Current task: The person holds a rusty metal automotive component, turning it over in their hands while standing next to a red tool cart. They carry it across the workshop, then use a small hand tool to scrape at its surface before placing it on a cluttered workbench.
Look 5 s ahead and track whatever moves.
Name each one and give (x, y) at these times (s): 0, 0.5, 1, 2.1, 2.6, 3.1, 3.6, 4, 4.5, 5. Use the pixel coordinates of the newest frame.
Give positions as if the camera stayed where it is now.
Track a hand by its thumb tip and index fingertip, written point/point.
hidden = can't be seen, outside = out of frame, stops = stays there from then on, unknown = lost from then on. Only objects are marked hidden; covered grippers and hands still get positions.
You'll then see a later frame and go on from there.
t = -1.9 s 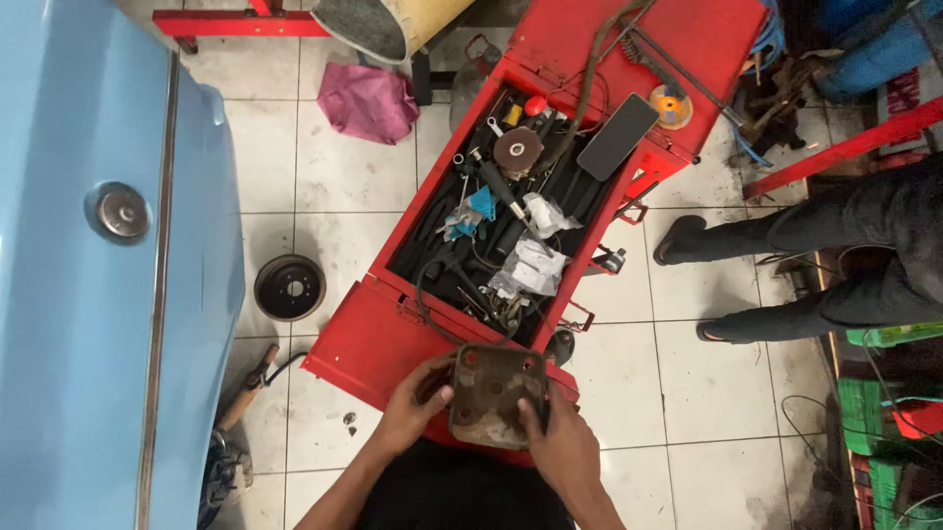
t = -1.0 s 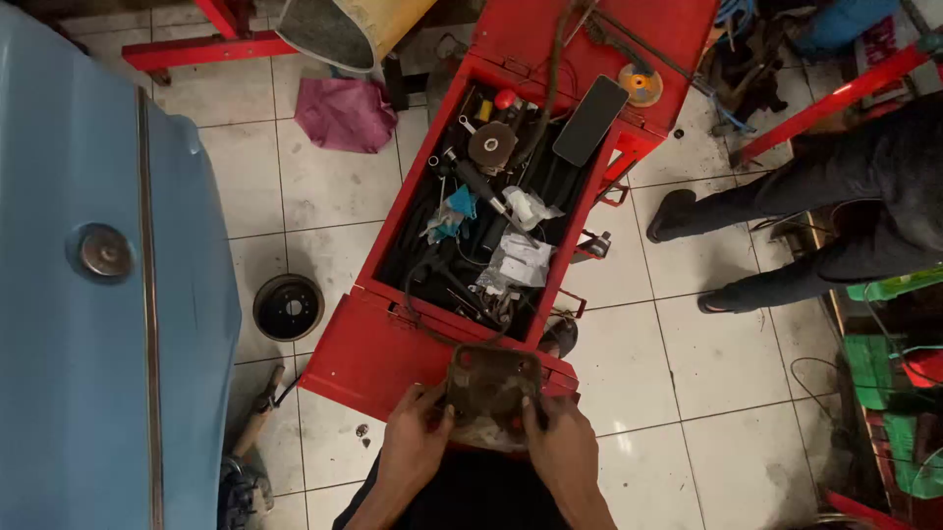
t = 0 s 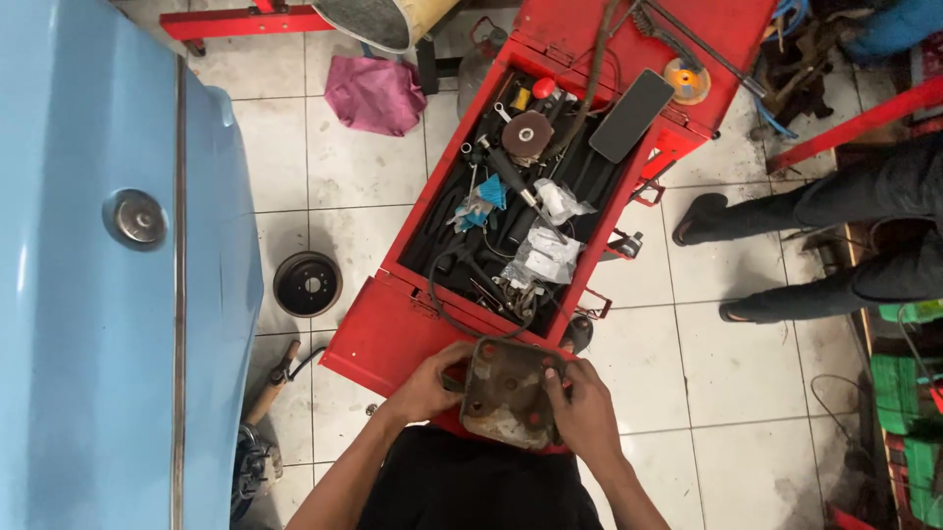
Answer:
rusty metal plate with holes and stud: (510, 392) (508, 390) (508, 389) (522, 411) (521, 476) (483, 436) (463, 432) (453, 391) (486, 405) (489, 432)
welded rusty steel box bracket: hidden hidden hidden (510, 364) (528, 397) (487, 389) (456, 385) (362, 337) (412, 349) (491, 394)
left hand: (476, 400)/(489, 352) (480, 396)/(489, 353) (494, 379)/(470, 338) (499, 414)/(473, 350) (482, 431)/(474, 407) (464, 443)/(450, 372) (413, 392)/(411, 368) (346, 368)/(320, 339) (399, 385)/(368, 334) (455, 426)/(459, 360)
right hand: (550, 370)/(555, 370) (546, 370)/(553, 373) (555, 362)/(540, 377) (570, 366)/(572, 334) (556, 446)/(620, 362) (498, 442)/(541, 365) (492, 433)/(505, 369) (485, 403)/(478, 398) (517, 432)/(503, 410) (510, 430)/(533, 365)

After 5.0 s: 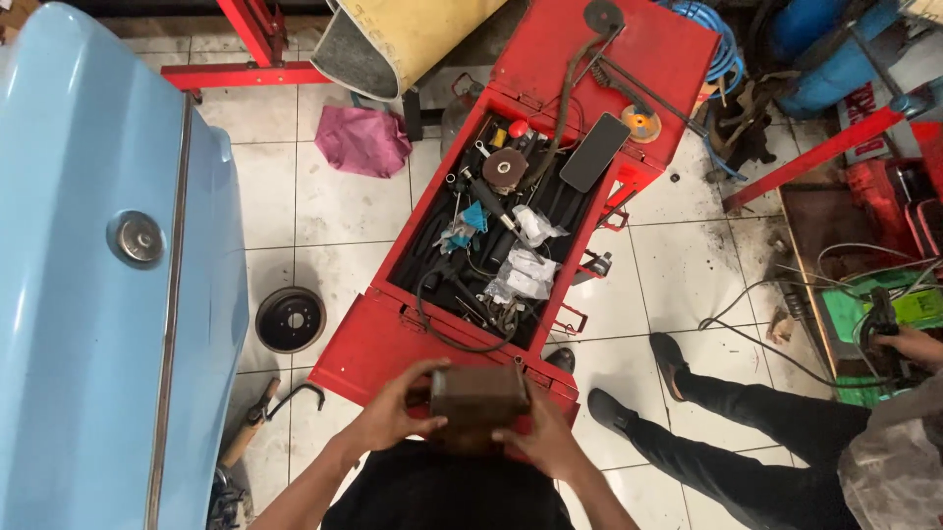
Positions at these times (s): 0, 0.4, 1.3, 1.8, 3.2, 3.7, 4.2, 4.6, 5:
rusty metal plate with holes and stud: (476, 431) (470, 393) (468, 397) (514, 391) stops
welded rusty steel box bracket: (477, 395) (469, 430) (475, 428) (518, 428) (529, 426) (526, 422) (526, 421) (522, 426) (515, 422)
left hand: (444, 425)/(447, 362) (427, 439)/(438, 398) (452, 427)/(442, 404) (501, 429)/(487, 400) (488, 409)/(500, 407) (484, 401)/(479, 402) (503, 424)/(501, 404) (504, 427)/(487, 385) (512, 427)/(489, 379)
right hand: (496, 430)/(516, 368) (508, 438)/(504, 402) (501, 446)/(500, 402) (541, 454)/(542, 408) (543, 452)/(554, 399) (538, 444)/(552, 394) (540, 445)/(549, 397) (532, 448)/(541, 401) (526, 462)/(532, 393)

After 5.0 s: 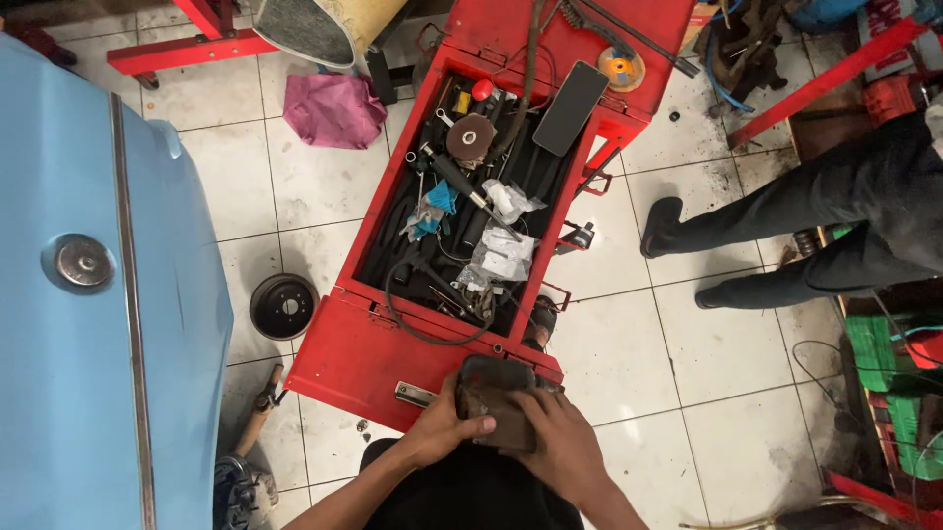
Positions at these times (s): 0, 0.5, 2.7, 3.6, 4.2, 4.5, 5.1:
rusty metal plate with holes and stud: (495, 381) (491, 385) (495, 438) (502, 408) (492, 378) (483, 360) (485, 359)
welded rusty steel box bracket: (498, 417) (496, 422) (493, 499) (504, 480) (503, 437) (495, 392) (498, 395)
left hand: (494, 423)/(472, 370) (464, 427)/(458, 373) (460, 500)/(452, 422) (462, 515)/(450, 392) (451, 468)/(447, 369) (449, 382)/(448, 352) (451, 390)/(443, 350)
right hand: (511, 459)/(513, 387) (536, 433)/(526, 418) (543, 486)/(542, 469) unknown

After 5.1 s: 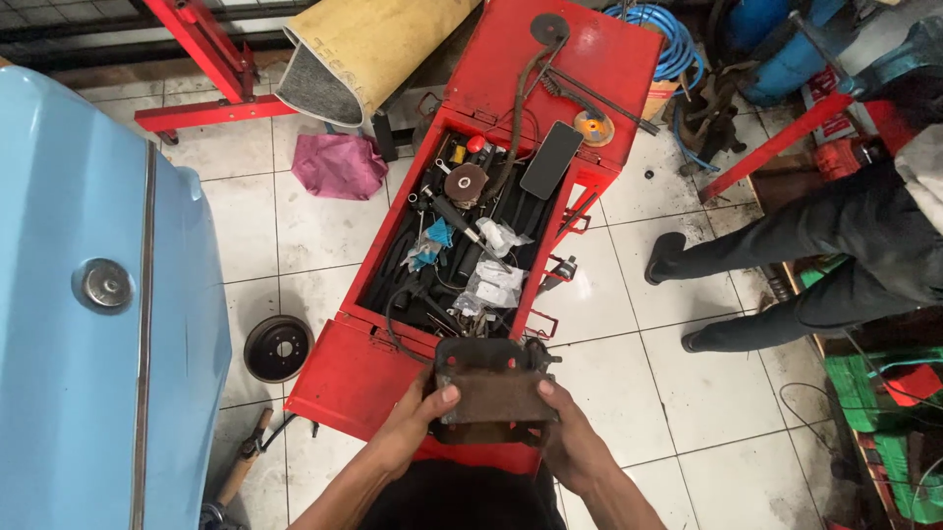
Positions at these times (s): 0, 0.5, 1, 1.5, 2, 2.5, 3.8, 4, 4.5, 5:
rusty metal plate with holes and stud: (483, 367) (485, 365) (487, 367) (493, 376) (491, 374) (492, 378) (492, 378) (491, 381) (483, 401) (484, 402)
welded rusty steel box bracket: (495, 400) (498, 406) (506, 415) (512, 444) (509, 433) (511, 446) (517, 436) (516, 441) (490, 460) (493, 471)
left hand: (452, 387)/(445, 361) (436, 413)/(446, 361) (454, 441)/(449, 366) (455, 449)/(452, 382) (459, 446)/(444, 365) (460, 456)/(454, 404) (459, 454)/(455, 395) (456, 481)/(445, 374) (454, 474)/(432, 394) (448, 482)/(431, 391)
right hand: (545, 385)/(520, 385) (551, 391)/(525, 384) (569, 401)/(532, 394) (570, 448)/(540, 404) (575, 439)/(539, 411) (575, 445)/(537, 403) (577, 435)/(540, 411) (574, 440)/(544, 410) (548, 471)/(535, 420) (543, 478)/(544, 425)

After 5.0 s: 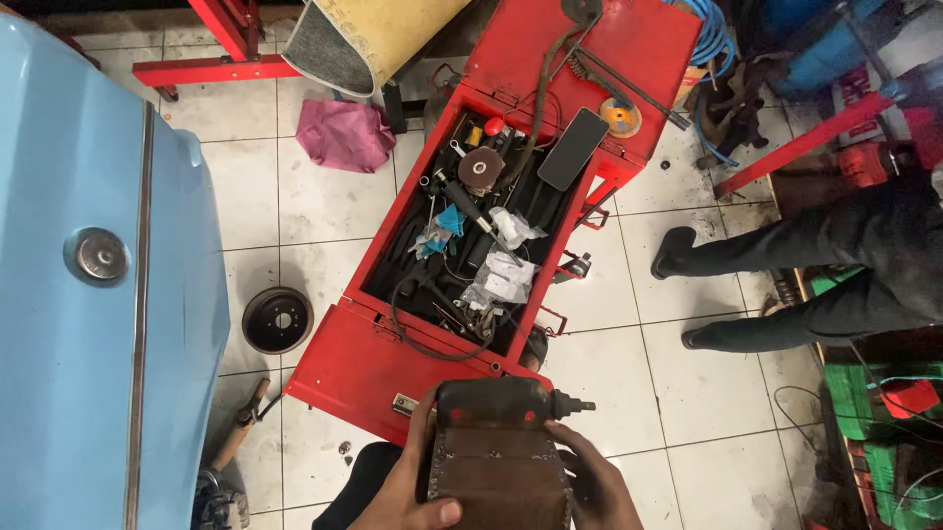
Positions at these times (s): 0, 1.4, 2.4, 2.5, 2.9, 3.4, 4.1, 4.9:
rusty metal plate with holes and stud: (492, 405) (487, 375) (486, 369) stops
welded rusty steel box bracket: (498, 477) (501, 413) (498, 414) (498, 413) (499, 414) (502, 415) (503, 416) (500, 425)
left hand: (456, 499)/(437, 390) (462, 403)/(440, 359) (460, 411)/(438, 355) (461, 408)/(438, 354) (464, 406)/(443, 353) (462, 409)/(442, 353) (465, 414)/(443, 350) (472, 441)/(435, 348)
right hand: (547, 483)/(551, 428) (542, 432)/(535, 380) (536, 446)/(539, 380) (548, 454)/(544, 381) (572, 418)/(544, 379) (535, 438)/(533, 376) (538, 427)/(537, 381) (573, 482)/(547, 368)

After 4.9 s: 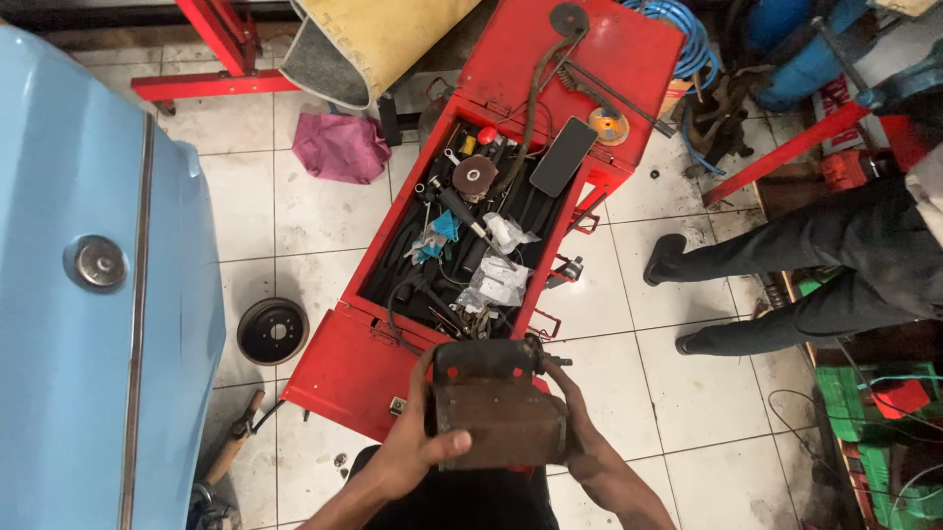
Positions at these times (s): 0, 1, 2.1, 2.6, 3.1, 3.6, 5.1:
rusty metal plate with holes and stud: (483, 365) (477, 405) (479, 404) (483, 416) (494, 429) stops
welded rusty steel box bracket: (498, 423) (482, 465) (489, 460) (491, 476) (493, 495) stops
left hand: (471, 437)/(434, 349) (435, 461)/(428, 390) (450, 469)/(435, 387) (452, 484)/(434, 400) (449, 510)/(443, 400) (454, 516)/(445, 403) (452, 507)/(440, 404)
right hand: (570, 478)/(544, 368) (520, 488)/(517, 430) (532, 497)/(539, 413) (543, 486)/(546, 439) (538, 471)/(525, 456) (532, 483)/(524, 461) (548, 492)/(549, 455)

